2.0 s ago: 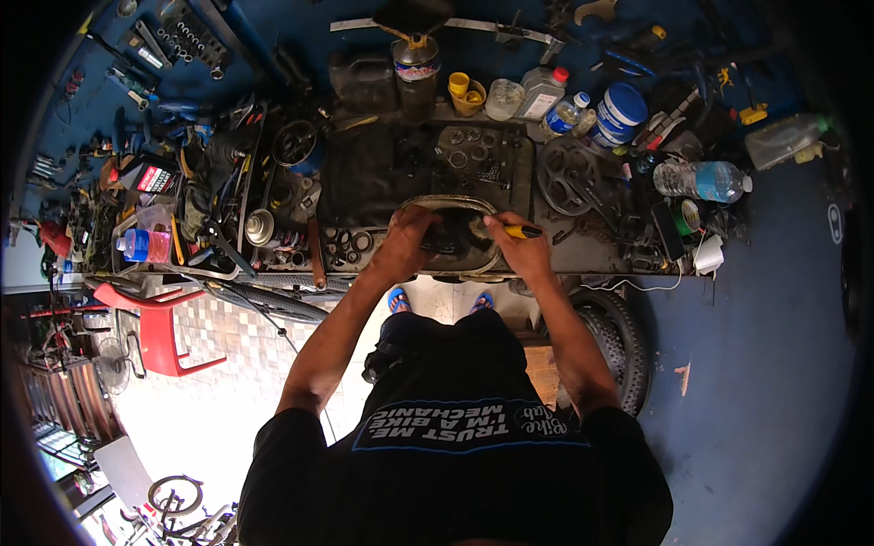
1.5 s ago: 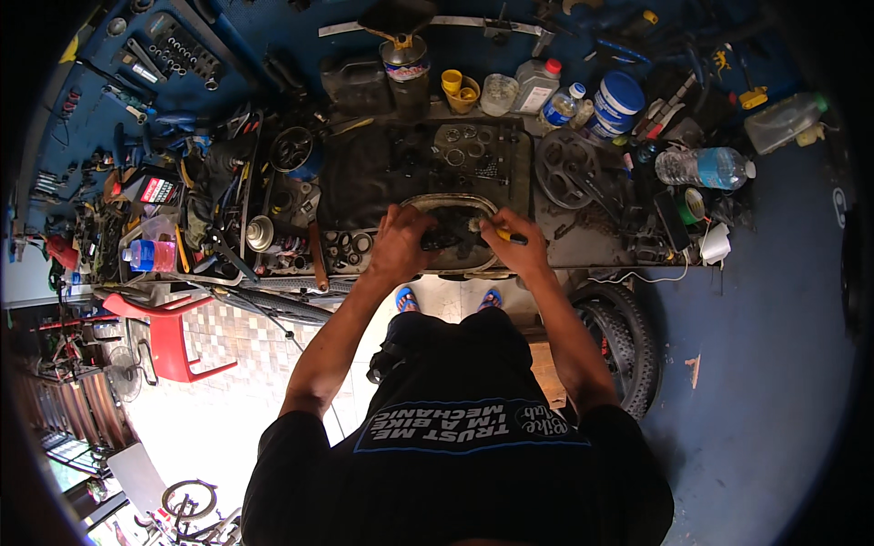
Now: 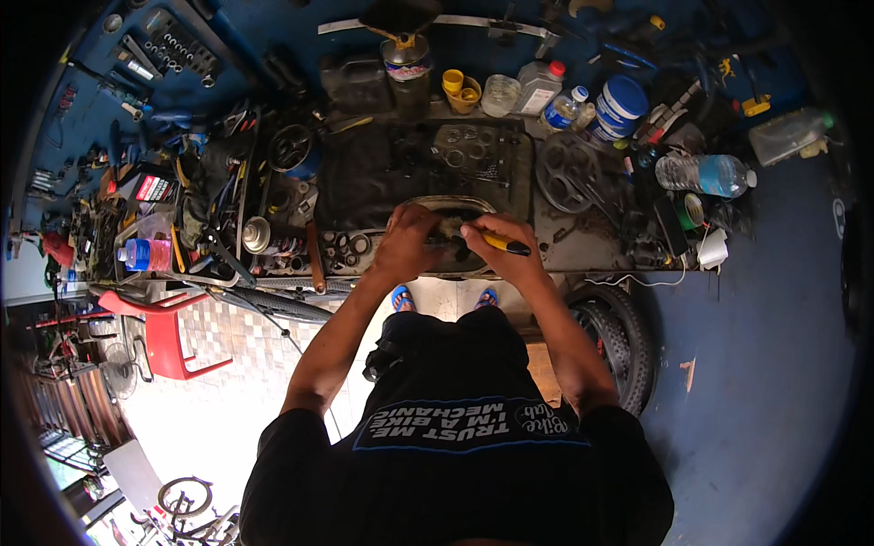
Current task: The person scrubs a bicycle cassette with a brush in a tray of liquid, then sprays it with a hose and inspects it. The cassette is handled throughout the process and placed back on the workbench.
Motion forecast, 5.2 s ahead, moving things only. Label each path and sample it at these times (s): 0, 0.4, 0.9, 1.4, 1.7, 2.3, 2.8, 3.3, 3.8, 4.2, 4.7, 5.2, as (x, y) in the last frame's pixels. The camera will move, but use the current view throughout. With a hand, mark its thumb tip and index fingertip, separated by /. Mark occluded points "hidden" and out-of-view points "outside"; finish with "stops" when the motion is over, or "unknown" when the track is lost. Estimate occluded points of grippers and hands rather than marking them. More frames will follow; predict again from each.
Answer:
bicycle cassette: (445, 232) (443, 230) (439, 232) (436, 226) (438, 227) (436, 228) (436, 226) (424, 217) (430, 223) (434, 224) (287, 335) (262, 476)
yellow-handled brush: (489, 239) (499, 231) (498, 231) (480, 233) (495, 228) (498, 234) (496, 227) (480, 225) (480, 233) (473, 230) (451, 267) hidden
left hand: (439, 248)/(439, 217) (429, 247)/(432, 217) (429, 248)/(432, 218) (433, 244)/(435, 214) (431, 243)/(431, 213) (429, 244)/(428, 213) (431, 245)/(427, 217) (413, 231)/(413, 200) (429, 241)/(425, 206) (443, 238)/(424, 208) (289, 346)/(280, 338) (270, 480)/(257, 480)
right hand: (465, 233)/(472, 231) (484, 226)/(495, 225) (469, 227)/(474, 226) (458, 225)/(465, 223) (477, 222)/(484, 224) (482, 230)/(494, 222) (470, 217)/(482, 224) (468, 226)/(478, 208) (506, 253)/(504, 246) (505, 245)/(502, 234) (342, 342)/(329, 336) (251, 314)/(250, 296)

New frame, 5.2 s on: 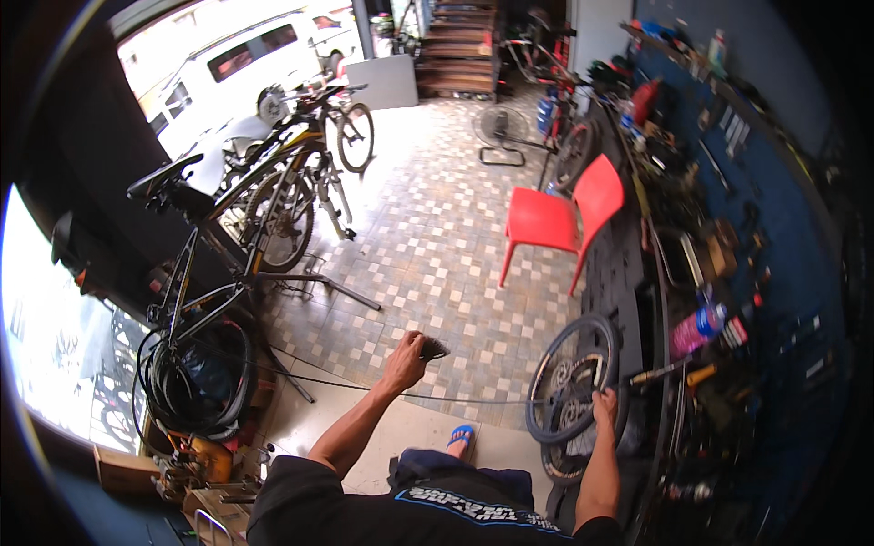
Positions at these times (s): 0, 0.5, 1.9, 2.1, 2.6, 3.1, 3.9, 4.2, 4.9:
bicycle cassette: (432, 349) (402, 342) (430, 289) (430, 291) (418, 296) (425, 315) (416, 314) stops
air blow gun with black hose: (651, 375) (651, 375) (651, 375) (659, 372) (619, 275) (423, 296) (413, 294) (421, 292) (424, 297)
left hand: (423, 356)/(427, 339) (398, 349)/(399, 334) (427, 303)/(423, 283) (426, 302)/(424, 282) (416, 306)/(415, 288) (419, 323)/(422, 310) (412, 320)/(412, 306) stops
right hand: (593, 390)/(604, 388) (624, 358)/(629, 369) (640, 384)/(634, 408) (662, 368)/(652, 379) (626, 300)/(634, 301) (426, 321)/(443, 322) (418, 311)/(431, 316) (427, 305)/(441, 311) (438, 314)/(445, 319)

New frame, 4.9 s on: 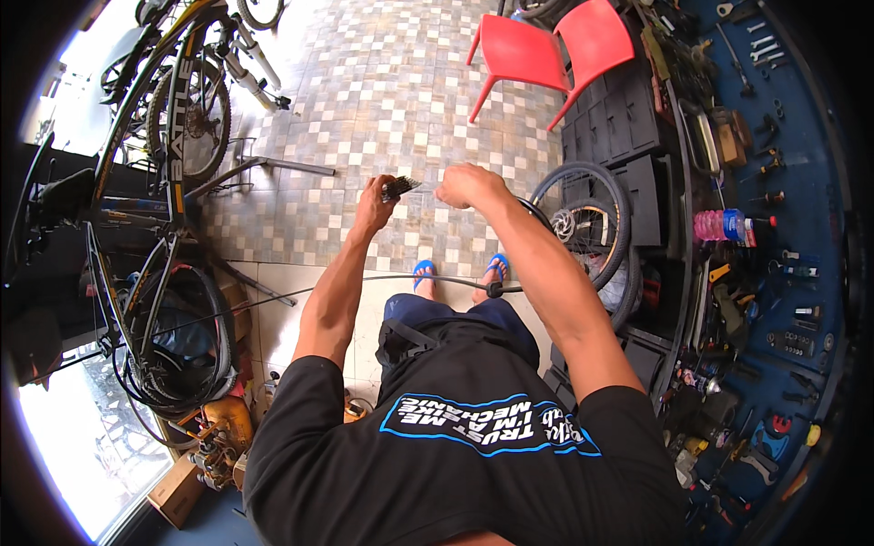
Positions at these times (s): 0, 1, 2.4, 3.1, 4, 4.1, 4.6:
bicycle cassette: (399, 187) (388, 183) (389, 195) stops
air blow gun with black hose: (444, 190) (419, 202) (413, 203) (410, 209) (408, 216) (407, 214) (402, 209)
left hand: (397, 197)/(393, 178) (378, 178)/(381, 180) (383, 197)/(381, 176) (374, 196)/(372, 186) (370, 196)/(363, 182) (372, 193)/(365, 181) (369, 188)/(375, 183)
right hand: (445, 193)/(451, 195) (410, 206)/(427, 207) (408, 208)/(418, 208) (406, 210)/(420, 210) (405, 215)/(417, 219) stops

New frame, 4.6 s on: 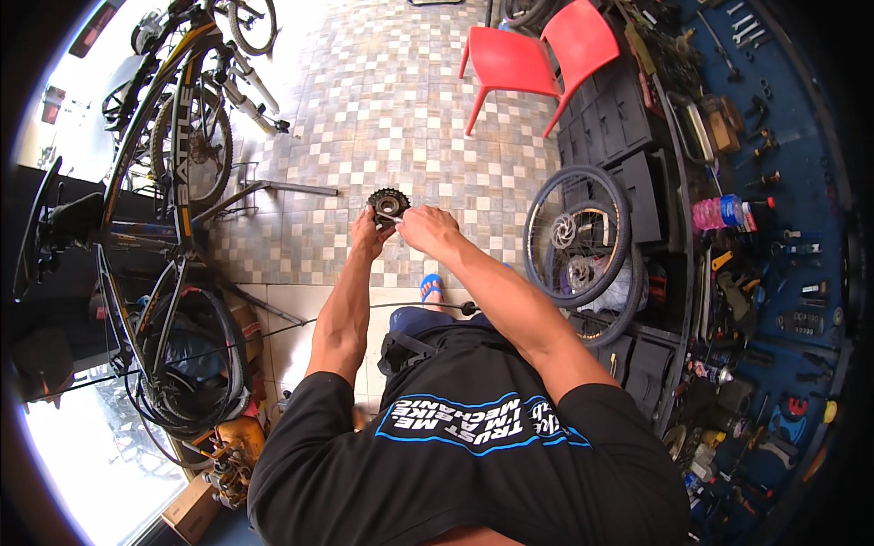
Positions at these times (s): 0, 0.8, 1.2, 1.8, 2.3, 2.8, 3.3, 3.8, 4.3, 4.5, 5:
bicycle cassette: (388, 206) (376, 215) (374, 211) (382, 213) (388, 214) (392, 214) (387, 208) (430, 199) (420, 198) (404, 200) (375, 219)
air blow gun with black hose: (403, 222) (413, 206) (416, 219) (418, 212) (411, 217) (413, 206) (417, 233) (458, 185) (460, 186) (459, 183) (405, 220)
left hand: (370, 205)/(376, 200) (359, 208)/(364, 202) (357, 207)/(365, 202) (364, 205)/(373, 202) (373, 206)/(381, 202) (378, 204)/(383, 199) (370, 201)/(376, 196) (432, 219)/(420, 189) (391, 195)/(409, 189) (386, 195)/(392, 188) (357, 212)/(364, 210)
right hand: (400, 229)/(412, 230) (407, 210)/(419, 209) (410, 223)/(424, 223) (413, 220)/(426, 220) (404, 220)/(418, 219) (410, 209)/(423, 212) (414, 235)/(430, 235) (436, 187)/(442, 197) (440, 200)/(442, 196) (445, 196)/(467, 194) (399, 225)/(414, 227)

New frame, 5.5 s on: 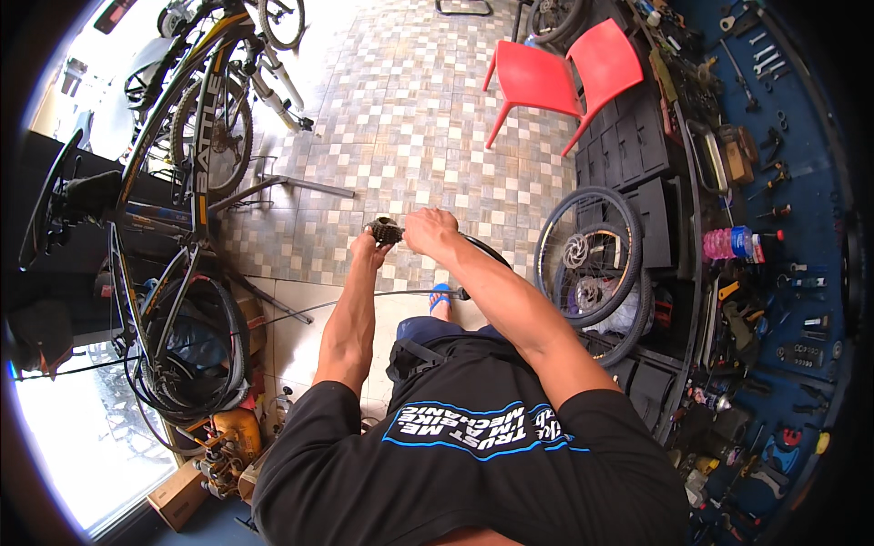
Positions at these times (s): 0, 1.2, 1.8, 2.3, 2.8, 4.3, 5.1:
air blow gun with black hose: (408, 229) (410, 227) (409, 219) (414, 229) (411, 224) (421, 217) (408, 219)
left hand: (367, 226)/(373, 226) (363, 225)/(367, 219) (383, 210)/(375, 209) (388, 204)/(383, 210) (387, 200)/(385, 207) (366, 209)/(371, 207) (364, 211)/(373, 210)
right hand: (406, 236)/(416, 234) (414, 233)/(413, 235) (415, 226)/(413, 229) (418, 230)/(421, 232) (410, 230)/(420, 231) (423, 225)/(426, 228) (409, 224)/(415, 226)

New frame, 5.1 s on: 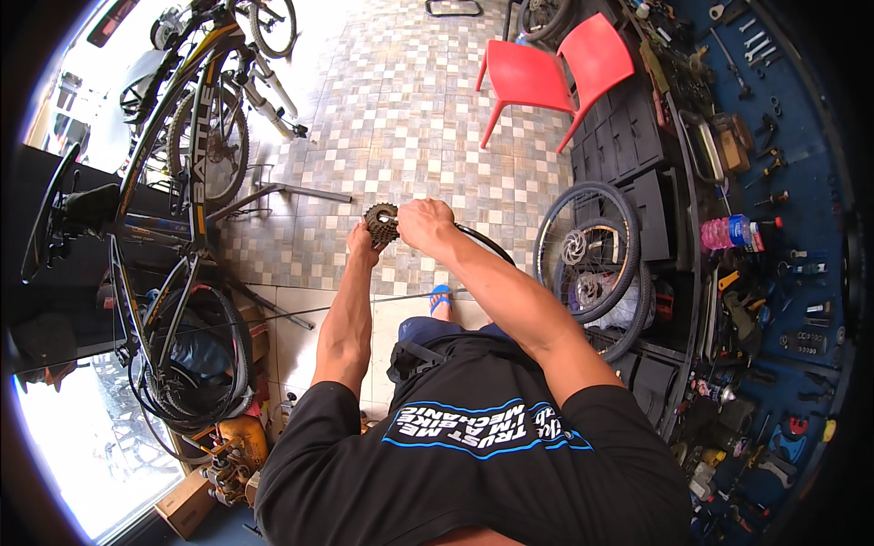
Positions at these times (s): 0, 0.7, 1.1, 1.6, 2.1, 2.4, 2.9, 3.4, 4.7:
bicycle cassette: (382, 222) (381, 219) (383, 218) (386, 214) (385, 212) (382, 214) (385, 207) (390, 213) (390, 198)
air blow gun with black hose: (403, 221) (413, 218) (408, 215) (409, 211) (409, 204) (427, 210) (419, 233) (435, 208) (429, 204)
left hand: (360, 215)/(369, 214) (359, 211)/(360, 209) (363, 210)/(366, 208) (364, 207)/(370, 203) (363, 207)/(369, 202) (359, 210)/(368, 205) (362, 209)/(372, 203) (364, 208)/(379, 203) (367, 194)/(378, 194)
right hand: (404, 227)/(410, 228) (413, 222)/(424, 221) (409, 221)/(417, 222) (410, 216)/(422, 216) (406, 211)/(422, 210) (423, 216)/(438, 215) (415, 240)/(429, 238) (431, 214)/(446, 216) (426, 212)/(439, 212)

